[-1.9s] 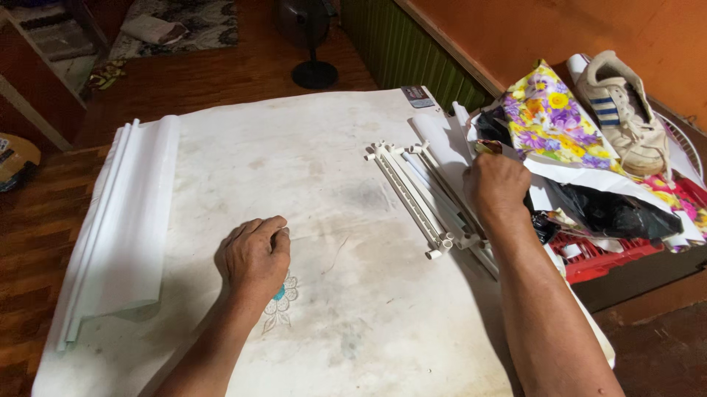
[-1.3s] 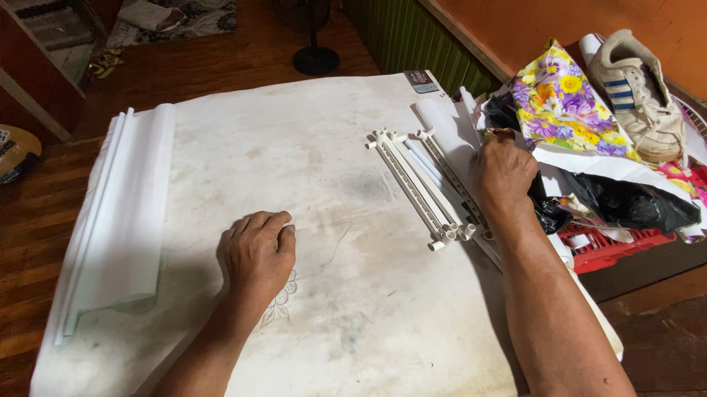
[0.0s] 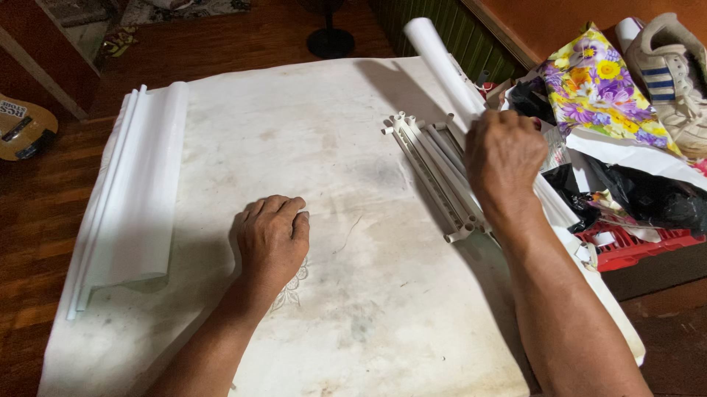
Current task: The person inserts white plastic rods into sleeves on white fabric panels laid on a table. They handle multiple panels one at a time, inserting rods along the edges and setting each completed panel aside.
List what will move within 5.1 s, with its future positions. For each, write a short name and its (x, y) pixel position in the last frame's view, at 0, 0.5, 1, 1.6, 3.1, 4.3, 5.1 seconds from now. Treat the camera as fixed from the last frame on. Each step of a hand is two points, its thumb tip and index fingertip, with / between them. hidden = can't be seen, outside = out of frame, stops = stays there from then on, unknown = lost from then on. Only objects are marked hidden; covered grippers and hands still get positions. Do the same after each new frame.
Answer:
white fabric panel with sleeves: (473, 110) (356, 176) (366, 154) (329, 187) (335, 181) (330, 198) (292, 211)
left hand: (302, 214)/(301, 205) (301, 215)/(300, 205) (303, 212)/(299, 204) (291, 209)/(279, 196) (322, 215)/(312, 205) (304, 195)/(303, 205) (246, 192)/(261, 186)
right hand: (475, 124)/(487, 128) (331, 235)/(342, 204) (413, 185)/(421, 181) (376, 189)/(382, 174) (396, 176)/(401, 166) (357, 207)/(358, 195) (357, 240)/(351, 211)

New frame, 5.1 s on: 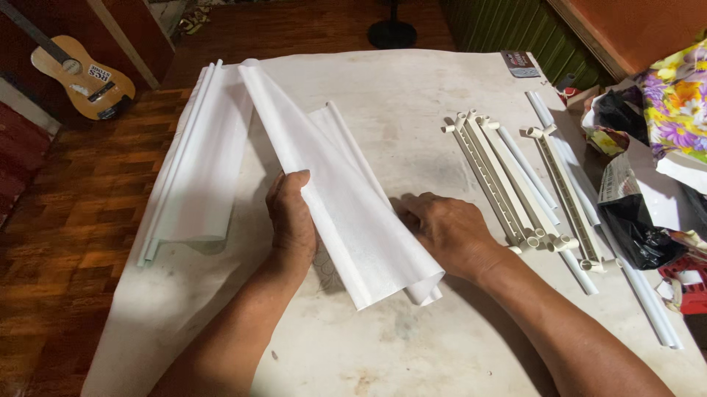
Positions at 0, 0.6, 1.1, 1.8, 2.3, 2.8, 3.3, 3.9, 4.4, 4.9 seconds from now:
white fabric panel with sleeves: (342, 198) (366, 170) (372, 181) (376, 177) (378, 179) (379, 179) (380, 180) (379, 182) (377, 180) (384, 181)
white plastic rod: (597, 207) (597, 207) (597, 207) (567, 146) (563, 147) (570, 165) (577, 160) (498, 182) (466, 219) (461, 222)
left hand: (304, 174)/(317, 170) (316, 177)/(319, 169) (327, 185)/(286, 161) (332, 194)/(315, 174) (334, 194)/(320, 176) (335, 193)/(323, 174) (338, 195)/(325, 176) (337, 195)/(325, 176) (337, 190)/(320, 168) (345, 191)/(332, 170)
right hand: (405, 236)/(401, 206) (472, 155)/(486, 150) (546, 152)/(562, 155) (579, 163)/(589, 165) (554, 162)/(555, 157) (582, 170)/(587, 167) (560, 158)/(568, 148) (489, 179)/(491, 175) (435, 204)/(444, 197) (430, 211)/(443, 213)

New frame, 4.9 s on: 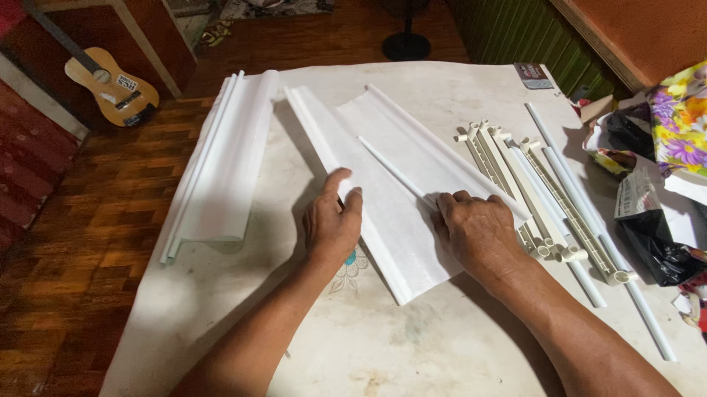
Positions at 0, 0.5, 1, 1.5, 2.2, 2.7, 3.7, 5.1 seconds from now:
white fabric panel with sleeves: (395, 187) (399, 181) (389, 174) (340, 147) (336, 142) stops
white plastic rod: (470, 227) (471, 239) (466, 238) (451, 250) (452, 246) (469, 256) (476, 273) (454, 295)
left hand: (357, 196)/(346, 176) (381, 203)/(365, 170) (343, 197)/(344, 189) (298, 172)/(283, 167) (301, 178)/(289, 168) (309, 179)/(301, 167) stops
right hand: (440, 218)/(453, 220) (429, 218)/(441, 212) (429, 216)/(440, 218) (414, 226)/(426, 221) (427, 243)/(433, 215) (437, 258)/(448, 237) (428, 259)/(438, 237) (409, 298)/(411, 263)

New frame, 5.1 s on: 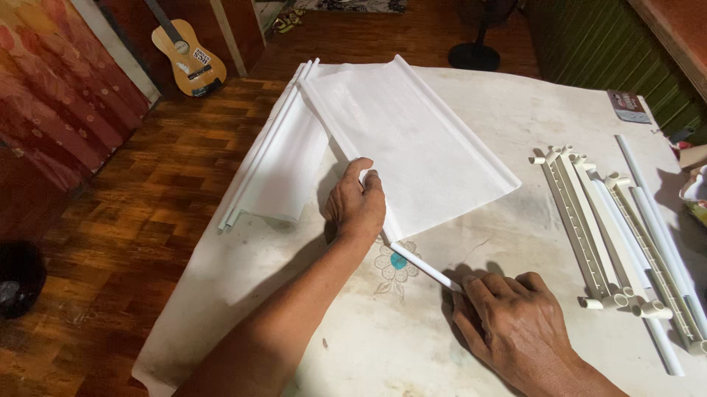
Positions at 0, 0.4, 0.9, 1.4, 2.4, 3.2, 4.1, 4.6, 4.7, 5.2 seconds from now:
white fabric panel with sleeves: (407, 143) (408, 144) (408, 142) (414, 136) stops
white plastic rod: (514, 325) (514, 324) (516, 315) (518, 307) (510, 282) (493, 264) (483, 255) stops
left hand: (374, 176)/(369, 165) (375, 177)/(370, 166) (377, 173)/(372, 163) (379, 177)/(374, 155) (403, 186)/(398, 173) (410, 190)/(409, 182) (410, 190)/(405, 179) (430, 213)/(446, 205) (427, 213)/(444, 205) (431, 217)/(446, 211)
right hand: (460, 316)/(468, 281) (462, 310)/(462, 269) (469, 302)/(473, 269) (472, 292)/(483, 274) (481, 278)/(492, 245) (483, 271)/(504, 275) (487, 271)/(505, 258) (489, 272)/(505, 257) (485, 278)/(507, 249) (490, 275)/(510, 261)

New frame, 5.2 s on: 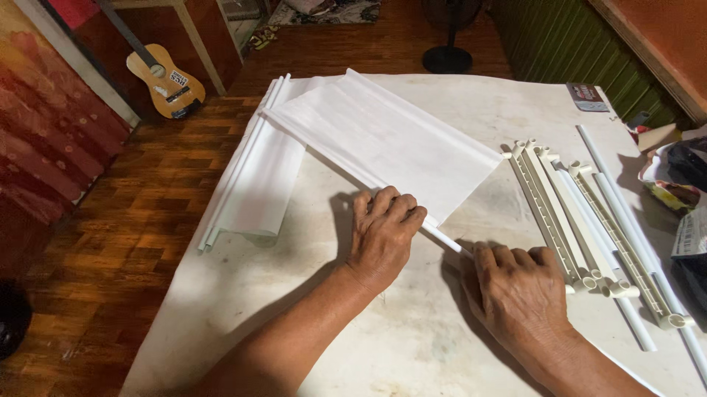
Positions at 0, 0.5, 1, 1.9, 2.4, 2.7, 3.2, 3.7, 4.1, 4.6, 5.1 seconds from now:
white fabric panel with sleeves: (386, 143) (386, 142) (382, 139) (383, 143) (384, 148) (379, 146) (379, 148) (380, 148) (375, 145) stops
white plastic rod: (462, 251) (462, 253) (462, 253) (460, 252) (459, 251) (453, 247) (447, 245) (441, 240) (432, 234) (424, 230) (414, 226)
left hand: (406, 220)/(420, 213) (406, 223)/(420, 216) (405, 222)/(418, 215) (415, 224)/(427, 219) (425, 232)/(435, 229) (416, 224)/(428, 220) (419, 226)/(430, 225) (424, 228)/(434, 228) (407, 225)/(422, 221) (404, 225)/(417, 217) (407, 227)/(422, 221)

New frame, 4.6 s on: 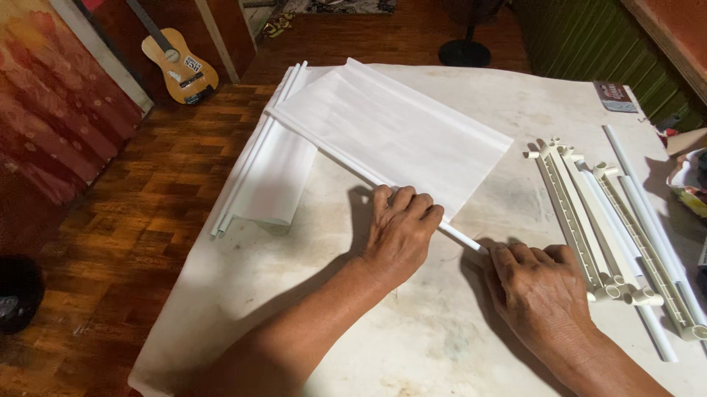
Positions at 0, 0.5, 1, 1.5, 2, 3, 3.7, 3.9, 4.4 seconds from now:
white fabric panel with sleeves: (392, 135) (392, 137) (392, 136) (393, 136) (396, 138) (400, 139) stops
white plastic rod: (442, 225) (431, 220) (427, 216) (424, 214) (423, 215) (419, 211) stops

